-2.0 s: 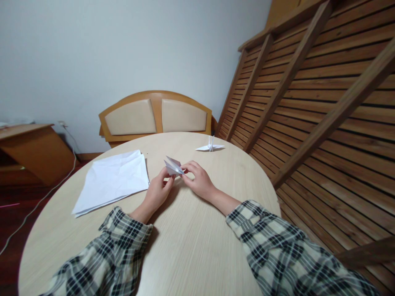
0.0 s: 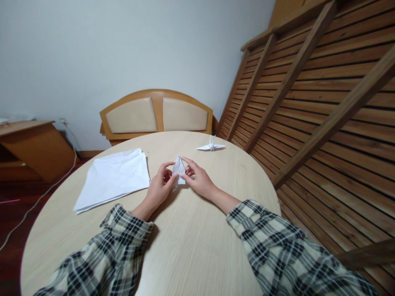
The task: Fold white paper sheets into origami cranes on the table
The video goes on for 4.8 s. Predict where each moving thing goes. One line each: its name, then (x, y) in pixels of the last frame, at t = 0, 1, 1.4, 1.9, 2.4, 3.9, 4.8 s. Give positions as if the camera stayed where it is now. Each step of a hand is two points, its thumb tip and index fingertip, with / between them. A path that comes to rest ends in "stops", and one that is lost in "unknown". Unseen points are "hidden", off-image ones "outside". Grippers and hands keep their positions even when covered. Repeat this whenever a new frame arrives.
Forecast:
left hand: (177, 175)/(175, 165) (172, 171)/(171, 166) (173, 173)/(165, 157) (178, 174)/(175, 173) (173, 170)/(171, 172) (175, 173)/(169, 167) (180, 175)/(176, 179)
right hand: (182, 176)/(180, 158) (184, 178)/(175, 179) (182, 173)/(182, 160) (182, 177)/(182, 165) (178, 179)/(178, 174) (181, 172)/(183, 174) (178, 176)/(179, 176)

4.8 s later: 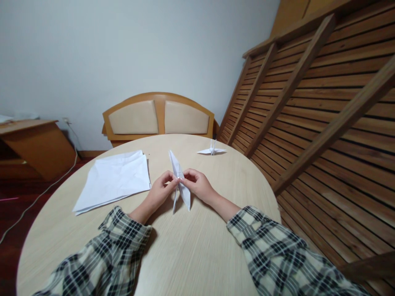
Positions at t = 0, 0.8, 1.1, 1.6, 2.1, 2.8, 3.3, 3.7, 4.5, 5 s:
white origami paper: (179, 179) (179, 179) (179, 177) (177, 182) (175, 186) (180, 186) (183, 186) (181, 188) (180, 190) (178, 180)
left hand: (180, 178)/(176, 183) (176, 177)/(175, 183) (177, 177)/(175, 183) (176, 174)/(172, 169) (175, 175)/(174, 179) (181, 180)/(179, 185) (183, 178)/(181, 185) (180, 178)/(181, 184) (183, 184)/(180, 189) (177, 177)/(176, 183)
right hand: (178, 180)/(179, 179) (179, 176)/(177, 177) (181, 175)/(182, 173) (178, 180)/(182, 179) (175, 183)/(181, 185) (179, 176)/(183, 178) (180, 177)/(181, 176) (179, 177)/(181, 178) (185, 167)/(184, 175) (180, 174)/(181, 180)

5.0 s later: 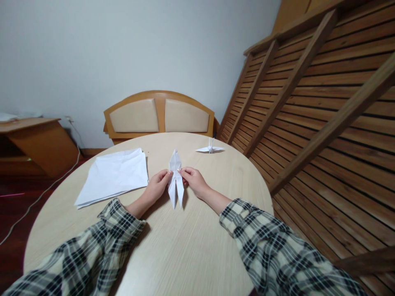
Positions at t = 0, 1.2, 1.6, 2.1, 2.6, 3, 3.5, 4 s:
left hand: (174, 174)/(174, 180) (178, 177)/(172, 168) (177, 176)/(176, 166) (173, 172)/(176, 175) (172, 172)/(167, 180) (173, 173)/(167, 181) (170, 170)/(167, 179) (167, 166)/(169, 176)
right hand: (177, 171)/(179, 177) (180, 169)/(182, 175) (182, 168)/(183, 174) (183, 167)/(183, 174) (179, 175)/(184, 171) (180, 176)/(182, 172) (181, 172)/(183, 165) (178, 173)/(179, 172)

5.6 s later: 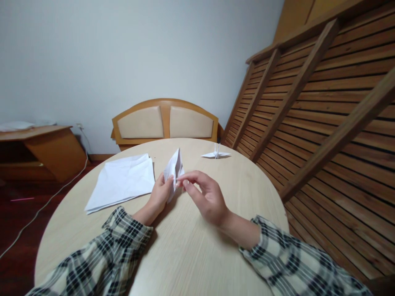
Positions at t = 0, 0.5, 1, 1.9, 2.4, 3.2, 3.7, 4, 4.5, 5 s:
white origami paper: (173, 171) (175, 172) (177, 173) (181, 174) (180, 177) (182, 169) (179, 174) stops

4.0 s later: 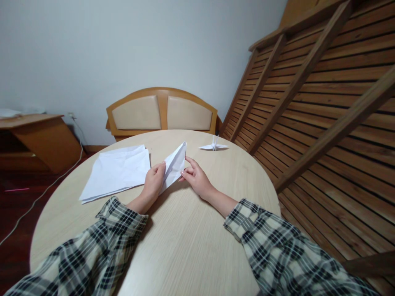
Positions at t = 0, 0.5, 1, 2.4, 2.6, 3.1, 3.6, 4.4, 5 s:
white origami paper: (174, 166) (174, 168) (176, 167) (169, 162) (168, 162) (177, 162) (179, 162) (181, 179) (185, 185)
left hand: (166, 163)/(166, 174) (169, 165)/(174, 168) (176, 163)/(183, 168) (156, 158)/(158, 168) (154, 158)/(157, 167) (159, 159)/(159, 171) (155, 154)/(160, 164) (166, 162)/(164, 173) (166, 164)/(162, 175)
right hand: (180, 172)/(182, 158) (175, 181)/(177, 160) (179, 175)/(179, 158) (193, 161)/(193, 161) (185, 169)/(193, 149) (198, 158)/(195, 157) (202, 154)/(198, 160) (199, 157)/(198, 155) (203, 152)/(206, 165)

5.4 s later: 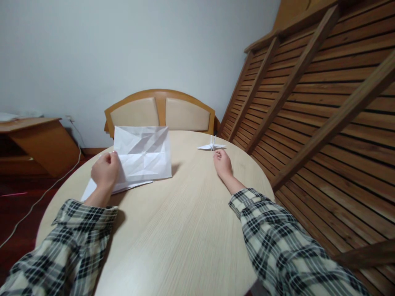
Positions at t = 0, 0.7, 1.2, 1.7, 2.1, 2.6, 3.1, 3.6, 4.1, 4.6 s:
white origami paper: (142, 155) (121, 166) stops
white origami crane: (212, 146) (212, 146) (210, 146) (191, 154) (176, 167) (173, 163) (167, 167) (167, 172) (172, 168) (171, 164)
left hand: (115, 154)/(115, 164) (167, 175)/(175, 169) (173, 179)/(180, 177) (168, 171)/(172, 168) (167, 167)/(167, 166) (171, 172)/(170, 167) (165, 164)/(165, 172) (166, 165)/(164, 174) (169, 167)/(163, 165) (172, 169)/(171, 168)
right hand: (216, 154)/(214, 153) (213, 154)/(212, 145) (210, 150)/(210, 143) (196, 152)/(194, 148) (181, 168)/(180, 163) (180, 171)/(175, 166) (176, 167)/(178, 178) (174, 171)/(175, 166) (177, 166)/(175, 167) (176, 169)/(177, 168)

